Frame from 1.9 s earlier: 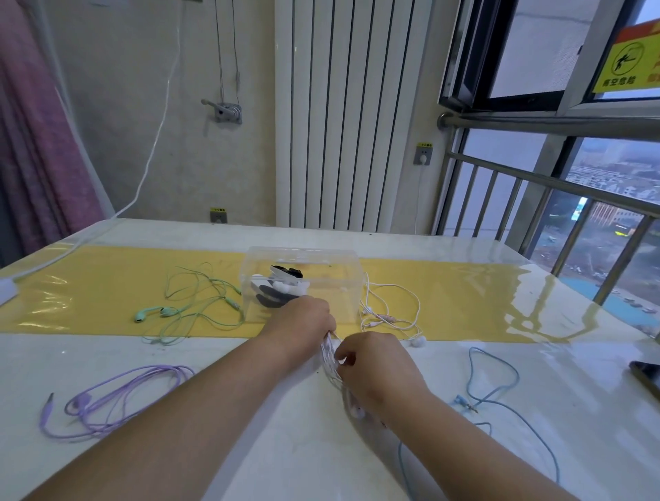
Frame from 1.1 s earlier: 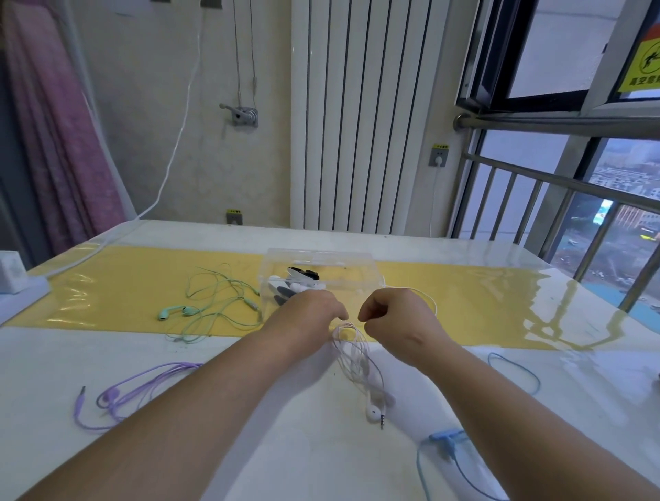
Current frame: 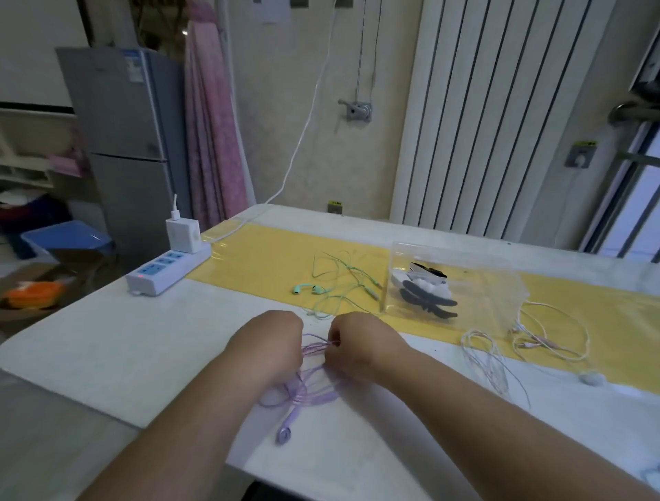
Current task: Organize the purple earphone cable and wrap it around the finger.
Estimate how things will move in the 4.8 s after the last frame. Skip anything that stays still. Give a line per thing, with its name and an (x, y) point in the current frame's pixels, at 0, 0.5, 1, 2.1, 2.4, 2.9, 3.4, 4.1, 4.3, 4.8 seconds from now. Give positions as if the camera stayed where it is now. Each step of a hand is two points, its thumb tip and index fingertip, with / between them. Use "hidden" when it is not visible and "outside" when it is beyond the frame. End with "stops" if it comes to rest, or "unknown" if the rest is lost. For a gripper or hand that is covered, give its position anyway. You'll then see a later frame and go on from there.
purple earphones: (303, 380) (370, 325) (378, 298) (376, 301) (378, 308) (384, 316) (390, 321) (388, 312) (379, 315) (374, 311)
left hand: (286, 350)/(288, 348) (369, 299)/(362, 313) (331, 238)/(341, 249) (334, 242)/(341, 258) (274, 228)/(289, 243) (311, 264)/(317, 266) (324, 281)/(322, 291) (285, 222)/(301, 239) (288, 222)/(303, 242) (304, 230)/(311, 251)
right hand: (333, 347)/(337, 351) (382, 307)/(383, 309) (399, 290)/(406, 309) (364, 336)/(361, 341) (438, 266)/(452, 281) (451, 246)/(439, 271) (431, 269)/(434, 301) (429, 288)/(434, 299) (414, 283)/(422, 309) (389, 352)/(375, 349)

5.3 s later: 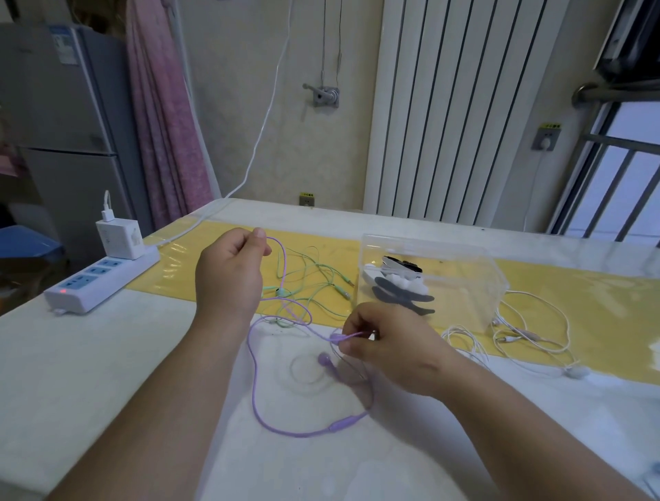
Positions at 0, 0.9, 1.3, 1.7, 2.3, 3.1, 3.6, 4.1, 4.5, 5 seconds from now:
purple earphones: (309, 356) (332, 345) (341, 334) (354, 336) (345, 323) (310, 342) (310, 332) (315, 304) (327, 318) (331, 322)
left hand: (256, 229)/(266, 254) (240, 249)/(244, 265) (286, 293)/(294, 300) (382, 322)/(364, 241) (347, 264)/(348, 289) (334, 251)/(329, 278) (343, 262)/(299, 298) (321, 290)/(325, 300) (326, 286)/(325, 275) (312, 263)/(316, 263)
right hand: (338, 338)/(347, 341) (404, 285)/(391, 281) (425, 248)/(416, 246) (402, 271)/(404, 269) (433, 283)/(432, 273) (365, 285)/(343, 338) (398, 261)/(414, 290) (442, 273)/(449, 284) (400, 273)/(397, 304) (370, 277)/(381, 335)

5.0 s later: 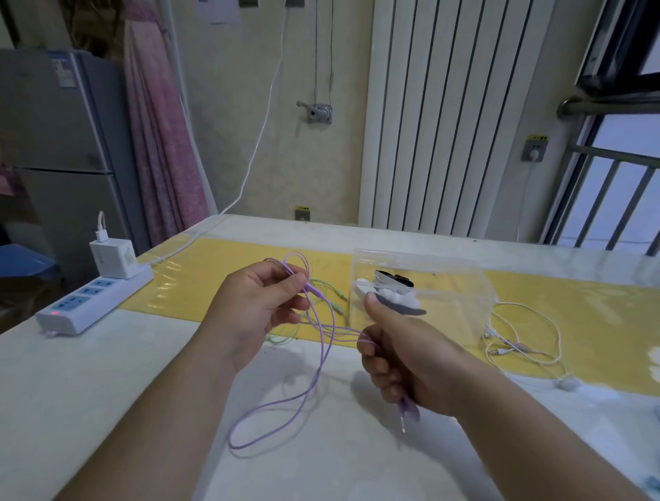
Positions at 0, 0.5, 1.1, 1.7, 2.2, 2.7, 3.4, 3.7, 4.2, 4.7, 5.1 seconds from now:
purple earphones: (322, 339) (336, 330) (309, 303) (302, 286) (291, 313) (310, 321) (325, 345) (332, 353) (335, 354) (349, 330) (358, 293)
left hand: (302, 280)/(307, 280) (292, 268)/(296, 268) (242, 259)/(243, 275) (221, 234)/(254, 237) (207, 244)/(245, 257) (259, 262)/(269, 272) (323, 280)/(316, 317) (340, 297)/(315, 332) (342, 304)/(317, 337) (350, 314)/(347, 324) (316, 282)/(324, 274)
right hand: (359, 293)/(372, 351) (339, 371)/(331, 358) (357, 319)/(379, 351) (353, 304)/(355, 335) (345, 341)/(353, 373) (375, 305)/(378, 330) (357, 303)/(359, 302) (346, 317)/(343, 277) (353, 317)/(346, 305) (378, 298)/(373, 308) (399, 300)/(401, 300)

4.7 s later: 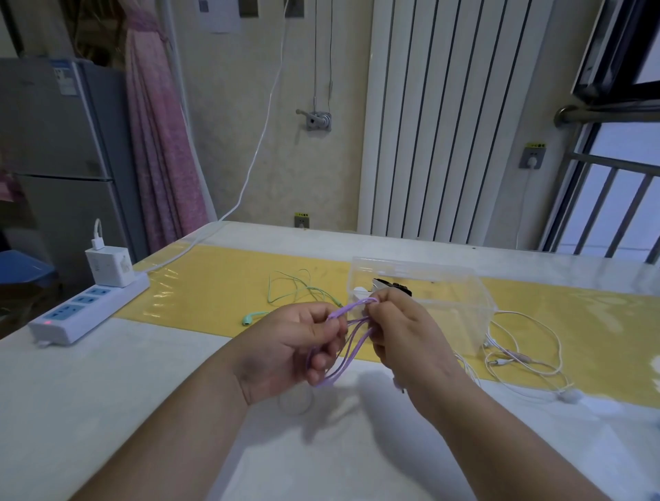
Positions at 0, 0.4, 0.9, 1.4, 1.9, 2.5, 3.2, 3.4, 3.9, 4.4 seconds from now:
purple earphones: (345, 341) (355, 303) (374, 324) (346, 323) (327, 322) (325, 281) (373, 290) (385, 331) (423, 372) (445, 385)
left hand: (346, 325)/(343, 335) (312, 291)/(320, 283) (341, 318)/(350, 316) (316, 303)/(330, 301) (294, 292)/(308, 290) (320, 266)/(342, 285) (360, 285)/(364, 274) (371, 312)/(382, 308) (412, 354)/(411, 360) (436, 355)/(425, 355)
right hand: (375, 307)/(369, 318) (395, 310)/(398, 310) (410, 298)/(415, 296) (367, 302)/(372, 357) (351, 335)/(352, 363) (347, 295)/(346, 321) (399, 300)/(402, 324) (412, 348)/(410, 370) (450, 419)/(445, 419) (467, 406)/(469, 417)

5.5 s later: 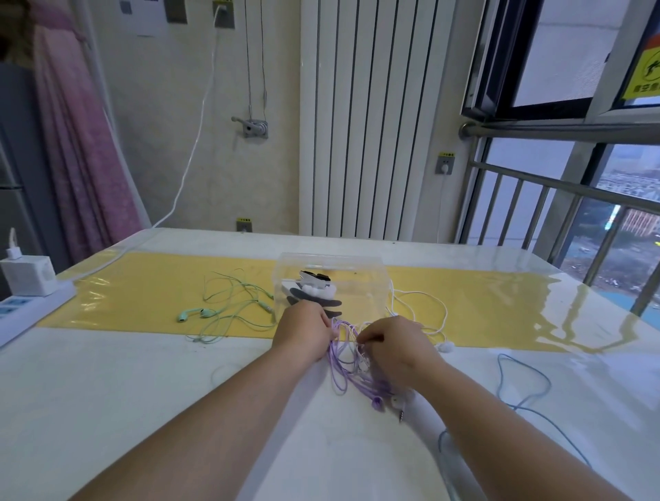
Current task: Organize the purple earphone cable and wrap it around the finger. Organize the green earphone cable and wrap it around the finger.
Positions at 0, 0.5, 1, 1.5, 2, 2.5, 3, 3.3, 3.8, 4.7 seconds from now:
white earphones: (368, 364) (378, 361) (378, 342) stops
purple earphones: (353, 367) (347, 361) (335, 343) stops
green earphones: (229, 308) (229, 308) (229, 308) (229, 308) (242, 303) (236, 311) (231, 328) (231, 332) (237, 324) (240, 300)
left hand: (334, 328)/(332, 335) (327, 322)/(322, 329) (324, 319)/(320, 323) (265, 314)/(277, 309) (224, 313)/(229, 315) (196, 296)/(213, 286) (205, 301)/(217, 297) (206, 314)/(215, 311) (228, 323)/(251, 313) (175, 251)/(180, 276)
right hand: (374, 342)/(357, 343) (398, 330)/(384, 330) (381, 317)/(371, 317) (315, 307)/(301, 308) (255, 331)/(248, 301) (273, 293)/(271, 289) (269, 303)/(261, 312) (254, 323)/(265, 336) (259, 308)/(256, 318) (327, 253)/(305, 284)

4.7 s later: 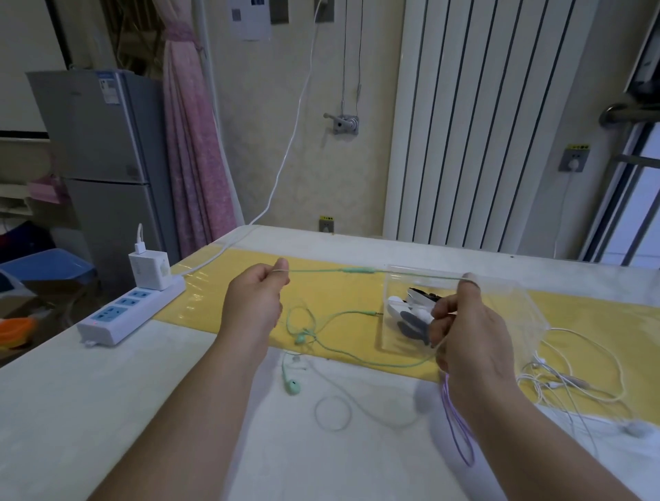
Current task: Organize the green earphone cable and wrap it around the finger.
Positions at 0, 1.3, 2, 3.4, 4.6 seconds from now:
green earphones: (345, 320) (346, 322) (359, 350) (351, 322) (379, 383)
left hand: (282, 259)/(285, 286) (292, 255)/(288, 285) (333, 282)/(291, 302) (308, 281)/(298, 297) (298, 301)/(314, 273)
right hand: (466, 277)/(434, 314) (418, 290)/(421, 287) (390, 321)/(384, 319) (387, 327)/(374, 345) (411, 304)/(389, 310)

